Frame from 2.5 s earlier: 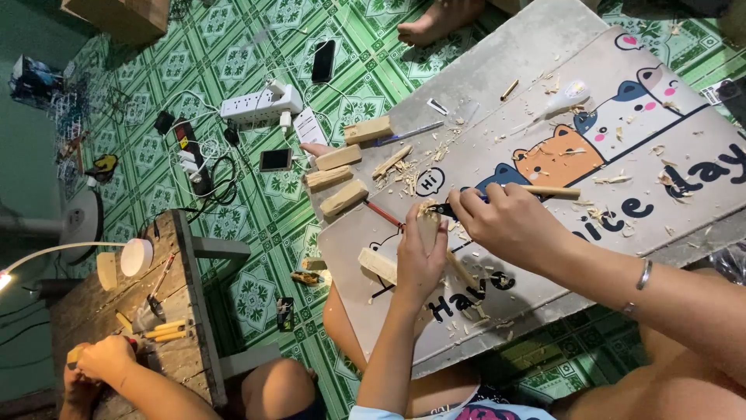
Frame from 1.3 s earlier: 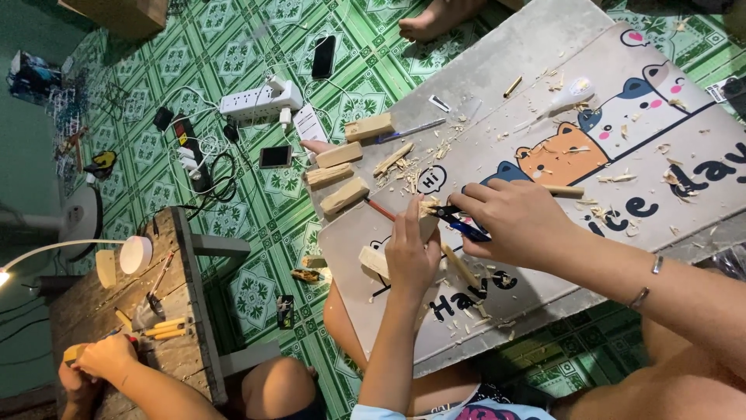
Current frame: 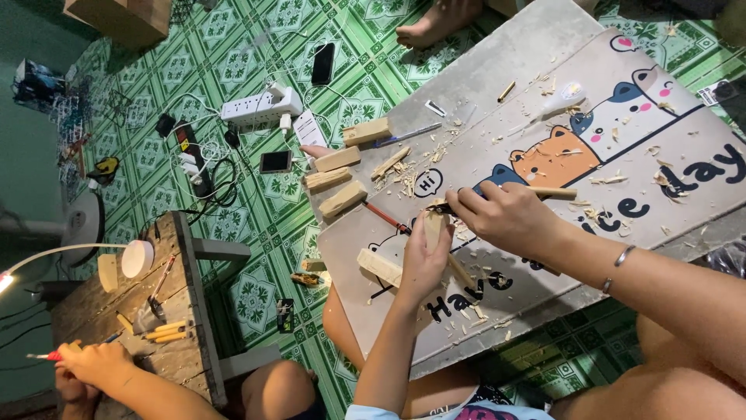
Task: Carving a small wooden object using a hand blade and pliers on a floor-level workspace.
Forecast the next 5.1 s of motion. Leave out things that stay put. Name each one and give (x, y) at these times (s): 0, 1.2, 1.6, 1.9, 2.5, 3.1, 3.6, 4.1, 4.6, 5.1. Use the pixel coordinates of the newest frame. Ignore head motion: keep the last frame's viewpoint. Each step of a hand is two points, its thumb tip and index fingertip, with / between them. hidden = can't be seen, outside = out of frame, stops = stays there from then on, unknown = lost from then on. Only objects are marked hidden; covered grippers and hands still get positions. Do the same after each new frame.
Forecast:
small carved wooden block: (434, 228) (426, 225) (424, 224) (426, 225) (431, 224) (410, 219) (415, 219) (414, 225) (409, 220) (407, 219)
blue-handled cutting pliers: (449, 209) (457, 222) (458, 218) (453, 214) (451, 208) (460, 195) (464, 210) (459, 226) (455, 232) (452, 229)
left hand: (455, 228)/(447, 204) (438, 233)/(417, 200) (433, 233)/(414, 202) (433, 234)/(416, 202) (448, 233)/(437, 205) (423, 222)/(406, 197) (432, 221)/(409, 202) (432, 227)/(409, 207) (422, 227)/(404, 208) (421, 225)/(404, 207)
right hand: (463, 202)/(461, 198) (461, 239)/(450, 206) (462, 232)/(450, 201) (470, 223)/(454, 201) (475, 208)/(459, 198) (451, 211)/(456, 174) (479, 245)/(464, 195) (466, 255)/(452, 204) (462, 260)/(447, 212) (461, 260)/(447, 211)

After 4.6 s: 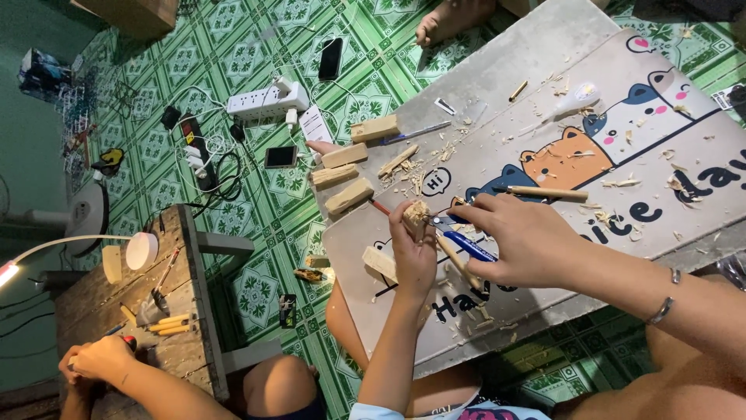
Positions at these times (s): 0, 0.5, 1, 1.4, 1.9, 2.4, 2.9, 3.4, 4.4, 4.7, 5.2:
blue-handled cutting pliers: (464, 232) (460, 228) (460, 227) (467, 229) (472, 233) (453, 242) (466, 220) (469, 216) (474, 219) (459, 231) (464, 218)
left hand: (429, 225)/(411, 206) (428, 223)/(412, 205) (428, 223)/(413, 204) (433, 224)/(419, 205) (436, 223)/(422, 204) (437, 237)/(409, 203) (440, 230)/(424, 198) (440, 225)/(420, 197) (443, 223)/(421, 197) (433, 220)/(407, 202) (433, 220)/(401, 206)
right hand: (470, 260)/(456, 211) (469, 260)/(456, 210) (471, 259)/(458, 208) (477, 261)/(464, 211) (481, 256)/(471, 225) (453, 256)/(436, 262) (471, 242)/(457, 207) (474, 241)/(463, 198) (474, 246)/(473, 214) (450, 242)/(435, 250) (460, 239)/(456, 207)

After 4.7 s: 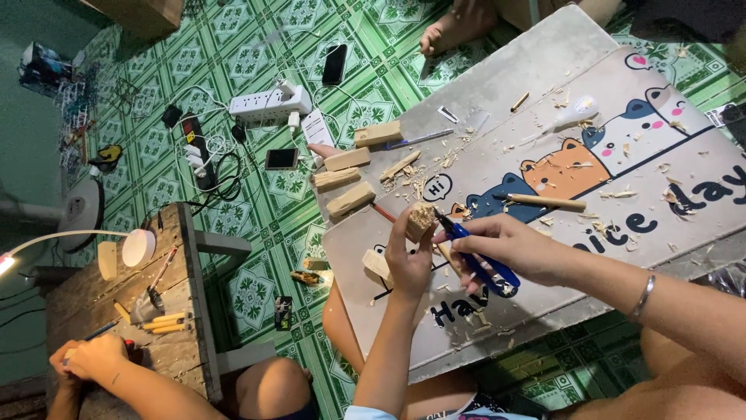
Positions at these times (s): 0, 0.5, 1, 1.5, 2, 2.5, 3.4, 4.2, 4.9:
small carved wooden block: (420, 222) (413, 222) (421, 223) (420, 231) (447, 243) (421, 225) (424, 239) (419, 238) (408, 235)
blue-handled cutting pliers: (460, 237) (466, 225) (468, 227) (466, 231) (474, 231) (481, 232) (469, 238) (465, 245) (446, 247)
left hand: (433, 226)/(409, 207) (434, 226)/(402, 211) (440, 230)/(413, 209) (443, 236)/(418, 213) (467, 249)/(454, 232) (426, 229)/(433, 209) (446, 249)/(439, 238) (447, 244)/(433, 226) (432, 235)/(411, 220)
right hand: (452, 247)/(436, 255) (461, 245)/(458, 213) (466, 247)/(461, 211) (465, 252)/(458, 216) (469, 251)/(465, 223) (465, 239)/(471, 228) (490, 268)/(467, 218) (472, 266)/(458, 245) (452, 258)/(446, 277)

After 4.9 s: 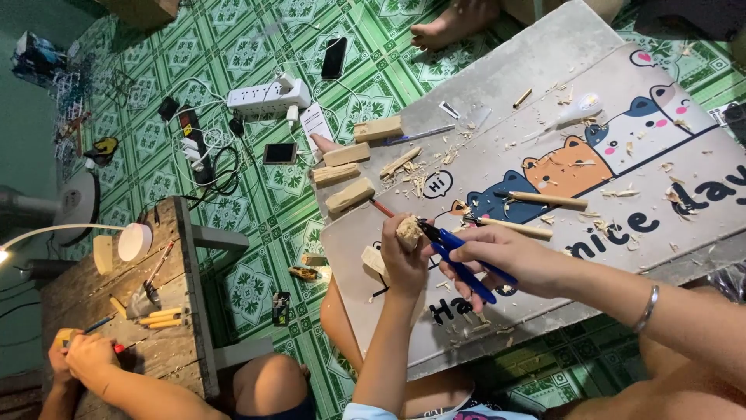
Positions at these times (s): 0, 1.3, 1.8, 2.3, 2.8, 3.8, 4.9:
small carved wooden block: (408, 232) (417, 228) (419, 232) (422, 227) (421, 227) (424, 219) (414, 235)
blue-handled cutting pliers: (446, 245) (466, 231) (467, 236) (470, 238) (459, 235) (468, 223) (453, 246)
left hand: (432, 232)/(411, 217) (432, 234)/(415, 207) (434, 235)/(425, 207) (434, 230)/(419, 207) (433, 236)/(409, 211) (429, 228)/(416, 207) (421, 241)/(404, 224)
right hand: (452, 257)/(446, 275) (468, 255)/(462, 213) (477, 258)/(463, 218) (473, 255)/(464, 227) (456, 245)/(456, 265) (473, 245)/(464, 204) (450, 251)/(439, 272)

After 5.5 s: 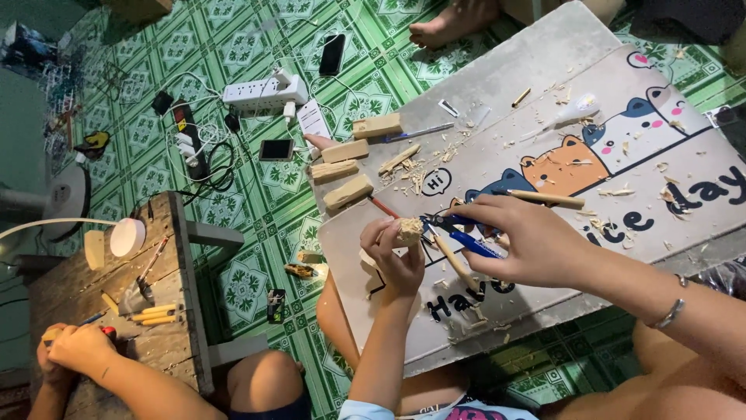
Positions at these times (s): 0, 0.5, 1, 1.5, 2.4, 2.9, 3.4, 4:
small carved wooden block: (408, 232) (407, 229) (412, 233) (409, 231) (401, 246) (400, 244) (410, 232) (411, 232)
blue-handled cutting pliers: (459, 231) (459, 233) (456, 239) (455, 241) (447, 262) (452, 252) (454, 245) (459, 242)
left hand: (410, 227)/(399, 223) (410, 227)/(400, 216) (424, 233)/(407, 221) (425, 234)/(404, 216) (417, 231)/(392, 234) (410, 229)/(390, 237) (416, 226)/(402, 222) (420, 227)/(404, 221)
right hand: (467, 252)/(452, 212) (465, 254)/(453, 214) (462, 261)/(449, 222) (461, 263)/(449, 233) (443, 249)/(431, 280) (449, 261)/(432, 273) (455, 271)/(448, 231) (457, 262)/(450, 232)

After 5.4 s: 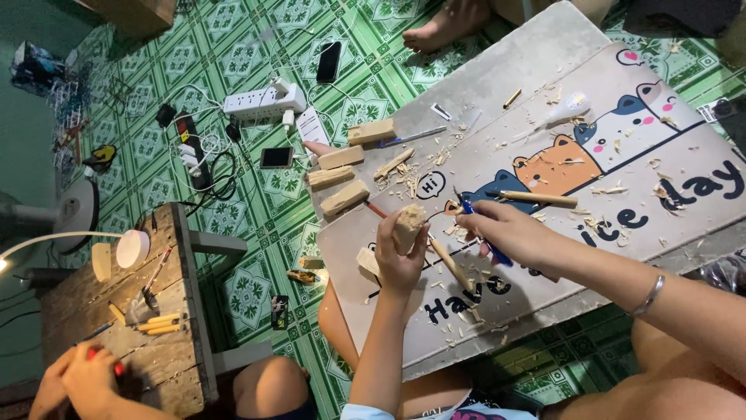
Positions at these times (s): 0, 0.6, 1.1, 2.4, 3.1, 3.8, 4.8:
small carved wooden block: (408, 226) (413, 223) (418, 224) (411, 224) (408, 221) (419, 216) (423, 214)
blue-handled cutting pliers: (470, 215) (459, 229) (466, 228) (448, 239) (460, 223) (459, 217) (465, 222)
left hand: (426, 229)/(398, 212) (427, 225)/(403, 206) (431, 227)/(410, 207) (424, 231)/(401, 210) (416, 229)/(394, 209) (425, 226)/(409, 201) (425, 224)/(416, 202)
right hand: (460, 220)/(465, 218) (455, 250)/(456, 213) (465, 245)/(458, 207) (440, 249)/(426, 261) (458, 246)/(451, 209) (471, 227)/(456, 199) (460, 239)/(462, 207)

